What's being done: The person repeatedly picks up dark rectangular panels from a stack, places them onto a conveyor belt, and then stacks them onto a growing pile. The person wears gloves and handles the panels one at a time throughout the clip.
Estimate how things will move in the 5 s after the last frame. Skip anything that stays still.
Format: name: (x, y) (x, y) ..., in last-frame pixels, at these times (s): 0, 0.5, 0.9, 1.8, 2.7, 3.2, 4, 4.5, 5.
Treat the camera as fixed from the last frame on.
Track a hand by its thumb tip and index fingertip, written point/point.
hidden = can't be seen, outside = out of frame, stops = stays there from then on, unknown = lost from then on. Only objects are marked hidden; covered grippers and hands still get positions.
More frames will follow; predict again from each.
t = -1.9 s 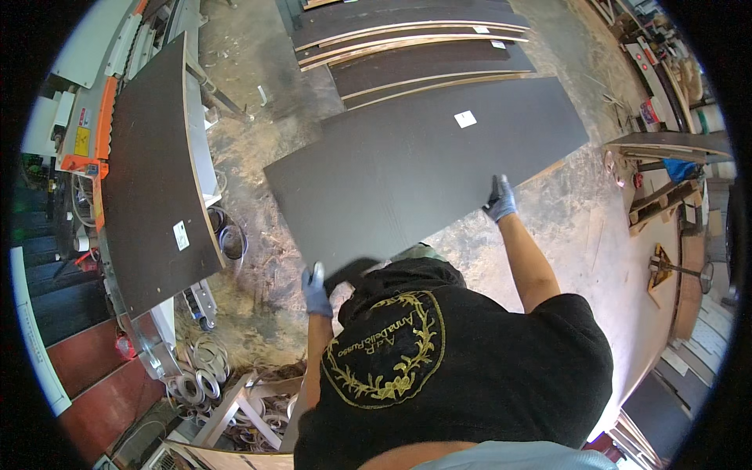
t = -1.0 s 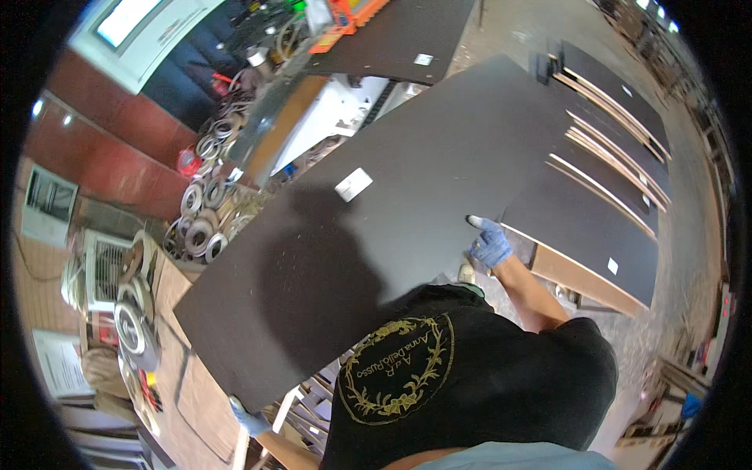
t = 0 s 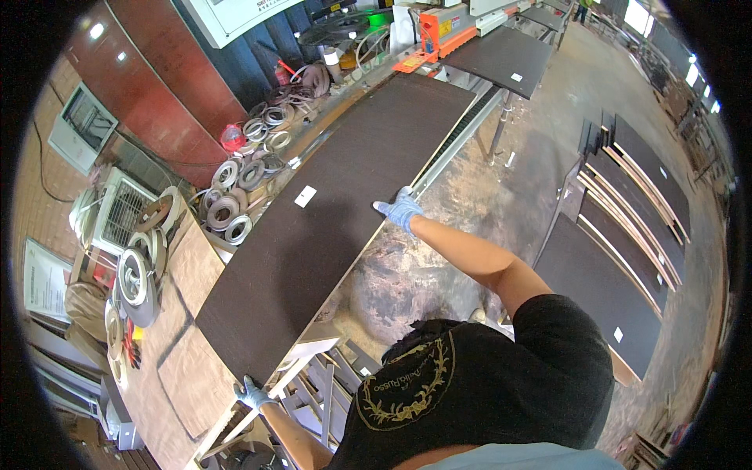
long wide dark panel: (325, 202) (337, 191) (337, 175) (349, 162) (381, 138) (458, 91) stops
medium wide dark panel: (602, 288) (602, 288) (602, 288) (602, 288) (602, 288) (602, 288) (558, 310) (520, 272) (438, 235)
left hand: (245, 376)/(238, 378) (316, 315)/(300, 284) (305, 287)/(303, 253) (313, 275)/(312, 243) (361, 227)/(357, 188) (437, 233)/(435, 200) (473, 290)/(462, 292) (434, 252)/(425, 259) (336, 332)/(341, 329)
right hand: (377, 205)/(407, 191) (387, 179)/(402, 176) (374, 167)/(380, 167) (388, 151)/(385, 159) (451, 156)/(452, 157) (541, 296)/(538, 301) (529, 340)/(512, 335) (573, 331)/(559, 323) (528, 231)/(510, 230)

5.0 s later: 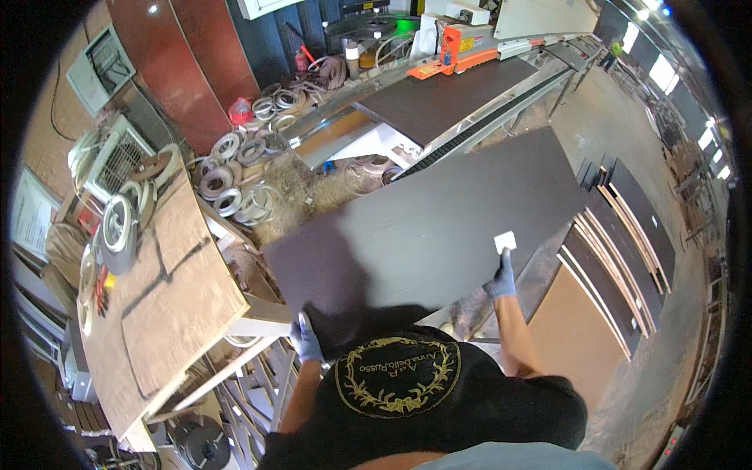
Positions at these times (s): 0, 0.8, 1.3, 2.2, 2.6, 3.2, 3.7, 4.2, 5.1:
medium wide dark panel: (417, 235) (348, 209) (345, 193) (372, 142) (392, 122) (393, 122) (397, 120) (417, 116) (488, 95)
narrow dark strip: hidden hidden hidden hidden hidden hidden hidden (623, 230) (631, 213)
left hand: (301, 313)/(306, 312) (288, 344)/(284, 332) (277, 304)/(273, 290) (259, 242)/(263, 240) (261, 228)/(265, 228) (258, 231)/(269, 234) (263, 225)/(274, 228) (285, 200)/(287, 207) (461, 146)/(449, 130)
right hand: (506, 249)/(489, 245) (405, 202)/(399, 200) (373, 222)/(374, 224) (401, 161)/(421, 149) (405, 151)/(415, 145) (406, 150)/(412, 149) (411, 143)/(420, 144) (446, 122)/(451, 124) (588, 235)/(596, 220)

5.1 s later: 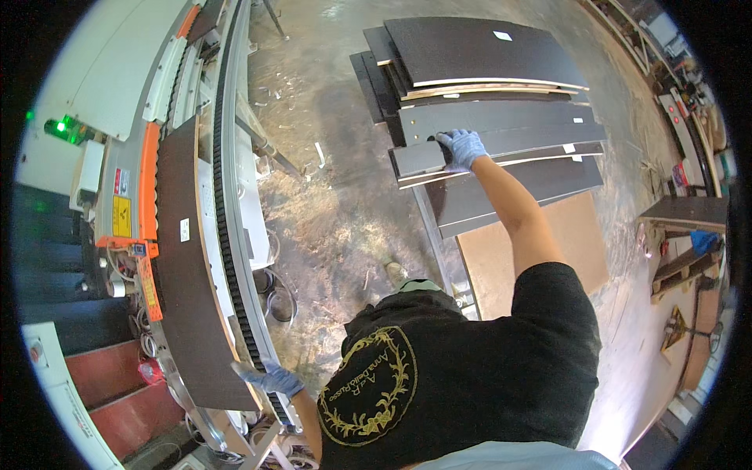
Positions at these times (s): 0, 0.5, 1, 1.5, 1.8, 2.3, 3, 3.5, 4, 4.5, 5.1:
medium wide dark panel: (188, 270) (166, 217) stops
narrow dark strip: (499, 143) (536, 224) (443, 283) (242, 444) (210, 469) (199, 435) (177, 433) (167, 415) (180, 418) (166, 444) (166, 444)
narrow dark strip with holes: (529, 186) (529, 186) (529, 186) (529, 186) (529, 186) (529, 186) (529, 186) (529, 186) (529, 186) (528, 220) (474, 265)
left hand: (258, 357)/(235, 363) (306, 307)/(279, 301) (303, 275)/(308, 266) (314, 355)/(278, 331) (271, 420)/(237, 413) (241, 431)/(219, 430) (217, 413)/(202, 409) (203, 391)/(190, 386) (216, 354)/(199, 350) (313, 319)/(300, 307) (338, 303)/(345, 295)
right hand: (451, 171)/(442, 138) (472, 240)/(470, 216) (445, 282)/(440, 241) (322, 326)/(299, 313) (276, 404)/(243, 395) (294, 379)/(277, 361) (309, 367)/(297, 349) (313, 360)/(304, 339) (411, 278)/(424, 261) (432, 261)/(421, 241) (390, 320)/(375, 284)

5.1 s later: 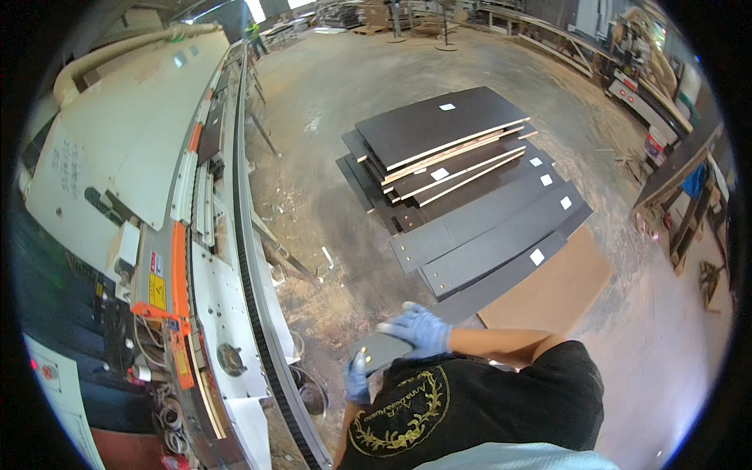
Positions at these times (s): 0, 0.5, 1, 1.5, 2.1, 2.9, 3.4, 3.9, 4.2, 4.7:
narrow dark strip with holes: (476, 298) (382, 368) (291, 452) outside (215, 457) hidden hidden (212, 421) (213, 420) (197, 377)
left hand: (360, 355)/(366, 349) (304, 411)/(268, 404) (318, 457)/(285, 443) outside (234, 455)/(216, 452) unknown
right hand: (408, 355)/(387, 323) (415, 363)/(394, 336) (321, 438)/(289, 423) (338, 418)/(323, 399) (360, 402)/(350, 383) (383, 395)/(380, 379) (381, 396)/(379, 381) (412, 369)/(422, 356) (463, 316)/(468, 321) (437, 290)/(434, 296)

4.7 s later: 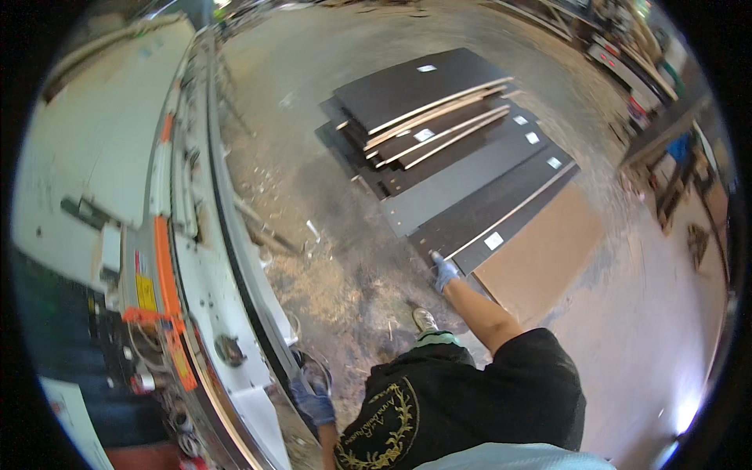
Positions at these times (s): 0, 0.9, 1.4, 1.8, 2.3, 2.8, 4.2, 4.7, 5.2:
dark plank with holes: (499, 202) (300, 406) outside outside (238, 466) (227, 455) (209, 390) (189, 361) (189, 361)
narrow dark strip with label: (521, 220) (521, 220) (521, 220) (521, 220) (521, 220) (521, 220) (521, 220) (517, 220) (443, 273)
left hand: (316, 377)/(301, 368) outside/(291, 464) outside outside (263, 445)/(244, 442) (254, 434)/(235, 431) (224, 391)/(207, 387) (298, 370)/(279, 363) (329, 365)/(304, 343)
right hand: (431, 253)/(428, 260) (346, 362)/(341, 361) (279, 453)/(283, 448) (263, 433)/(265, 428) (348, 344)/(347, 343) (394, 338)/(396, 335) (437, 297)/(439, 299) (468, 264)/(464, 270) (431, 275)/(426, 274)

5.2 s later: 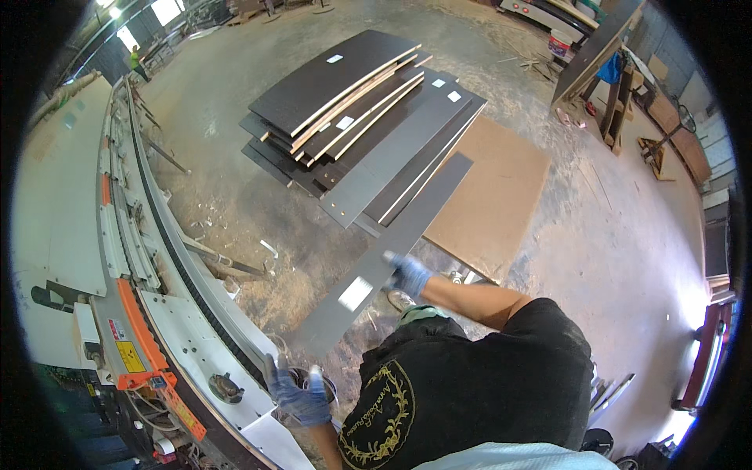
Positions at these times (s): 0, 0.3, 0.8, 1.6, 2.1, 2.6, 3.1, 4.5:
narrow dark strip with label: (394, 247) (318, 314) outside outside outside outside outside (231, 458)
left hand: (313, 369)/(282, 355) (335, 376)/(294, 354) outside outside outside outside outside (259, 463)/(247, 467)
right hand: (386, 253)/(381, 254) (319, 370)/(313, 362) (338, 373)/(338, 372) (343, 379)/(345, 376) (361, 342)/(364, 340) (363, 349)/(365, 343) (363, 349)/(367, 344) (356, 325)/(350, 320)

